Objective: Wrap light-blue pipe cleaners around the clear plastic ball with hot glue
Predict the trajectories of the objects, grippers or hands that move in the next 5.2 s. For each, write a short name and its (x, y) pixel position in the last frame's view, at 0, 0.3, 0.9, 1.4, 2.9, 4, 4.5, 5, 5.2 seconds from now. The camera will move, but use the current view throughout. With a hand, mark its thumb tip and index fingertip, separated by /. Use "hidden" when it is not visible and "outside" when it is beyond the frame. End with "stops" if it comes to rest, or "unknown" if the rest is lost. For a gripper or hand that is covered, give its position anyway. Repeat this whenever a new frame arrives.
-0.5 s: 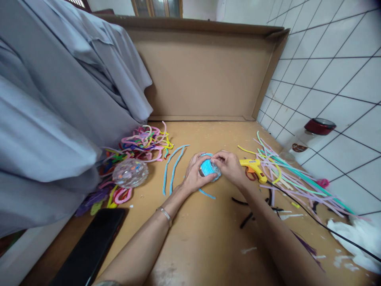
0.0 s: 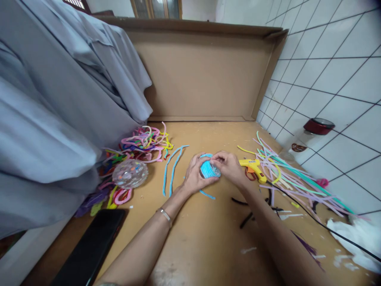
left hand: (218, 179)/(211, 160) (217, 179)/(210, 161) (216, 179)/(211, 161) (218, 183)/(215, 165) (217, 180)/(211, 162) (219, 184)/(216, 166) (217, 181)/(213, 163) stops
right hand: (211, 161)/(210, 163) (221, 149)/(216, 153) (215, 151)/(207, 159) (218, 151)/(208, 160) (219, 150)/(211, 161) (215, 151)/(204, 162) (219, 150)/(208, 157) stops

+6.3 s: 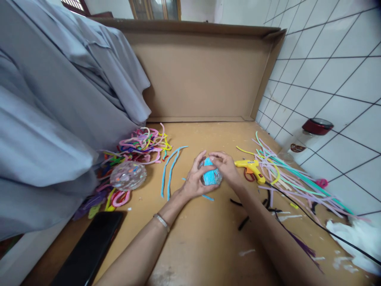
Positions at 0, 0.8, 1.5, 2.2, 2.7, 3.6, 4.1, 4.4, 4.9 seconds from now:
left hand: (218, 187)/(216, 169) (216, 183)/(211, 165) (215, 181)/(209, 163) (215, 185)/(212, 166) (215, 182)/(211, 164) (215, 182)/(210, 164) (214, 180)/(209, 162) (215, 181)/(209, 163) (215, 183)/(212, 165)
right hand: (209, 156)/(207, 157) (219, 151)/(214, 156) (219, 149)/(209, 158) (219, 151)/(211, 162) (209, 154)/(200, 158) (217, 150)/(205, 157) (214, 151)/(203, 157) (217, 150)/(206, 156) (216, 151)/(208, 161)

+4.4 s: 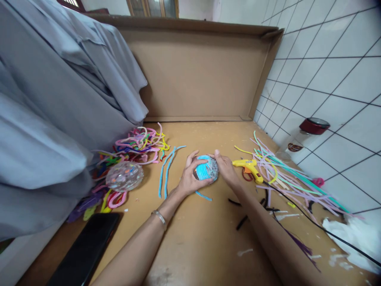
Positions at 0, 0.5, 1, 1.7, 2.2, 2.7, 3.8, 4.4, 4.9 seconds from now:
right hand: (215, 150)/(205, 156) (214, 151)/(206, 161) (210, 158)/(206, 160) (211, 162)/(210, 164) (209, 163)/(210, 165) (210, 163)/(210, 166) (209, 164)/(211, 166) (209, 164)/(210, 165) (214, 151)/(212, 162)

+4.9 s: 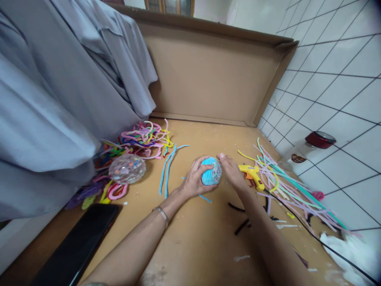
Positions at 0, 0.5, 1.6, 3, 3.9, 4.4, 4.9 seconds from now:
clear plastic ball partly wrapped in light-blue pipe cleaners: (211, 172) (211, 173) (211, 169) (213, 175) (212, 175) (207, 167) (204, 163)
light-blue pipe cleaner: (202, 197) (202, 197) (202, 197) (202, 197) (202, 197) (202, 197) (195, 191)
left hand: (215, 185)/(214, 168) (216, 187)/(216, 170) (216, 183)/(210, 164) (216, 183)/(213, 162) (217, 185)/(215, 163) (213, 175)/(208, 156) (210, 171)/(203, 153)
right hand: (220, 153)/(215, 164) (216, 154)/(207, 162) (221, 152)/(210, 157) (216, 158)/(207, 170) (213, 163)/(213, 161) (216, 159)/(216, 161) (204, 197)/(199, 197)

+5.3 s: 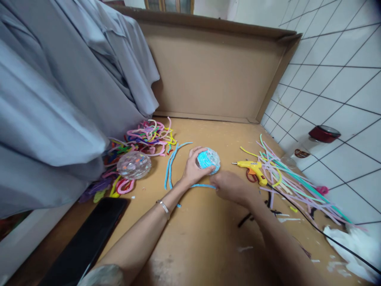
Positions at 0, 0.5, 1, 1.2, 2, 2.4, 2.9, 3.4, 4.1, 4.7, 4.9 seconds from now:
clear plastic ball partly wrapped in light-blue pipe cleaners: (208, 161) (214, 166) stops
light-blue pipe cleaner: (204, 186) (236, 149) (192, 208) stops
left hand: (213, 167)/(207, 150) (218, 175)/(214, 157) (221, 178)/(216, 159) (220, 179)/(217, 159) (221, 179)/(218, 160) (221, 179)/(218, 159) (220, 177)/(217, 158) (220, 177)/(215, 157) (221, 178)/(218, 157) stops
right hand: (222, 187)/(217, 191) (230, 162)/(225, 161) (224, 179)/(217, 181) (224, 162)/(218, 163) (219, 162)/(214, 163) (219, 160)/(217, 161) (219, 162)/(213, 161) (247, 160)/(247, 161) (220, 161)/(217, 162) stops

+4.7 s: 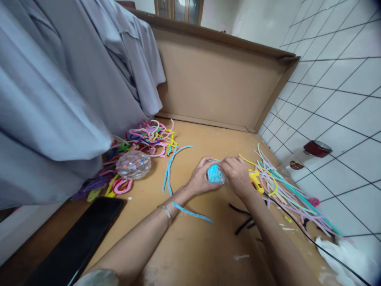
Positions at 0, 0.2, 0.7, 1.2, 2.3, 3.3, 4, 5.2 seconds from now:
yellow hot glue gun: (255, 177) (255, 177) (255, 177) (255, 177) (253, 165) (238, 163) stops
right hand: (219, 166)/(218, 169) (219, 166)/(217, 169) (220, 165)/(217, 169) (219, 166)/(216, 169) (249, 170)/(256, 171) (237, 169)/(243, 170) stops

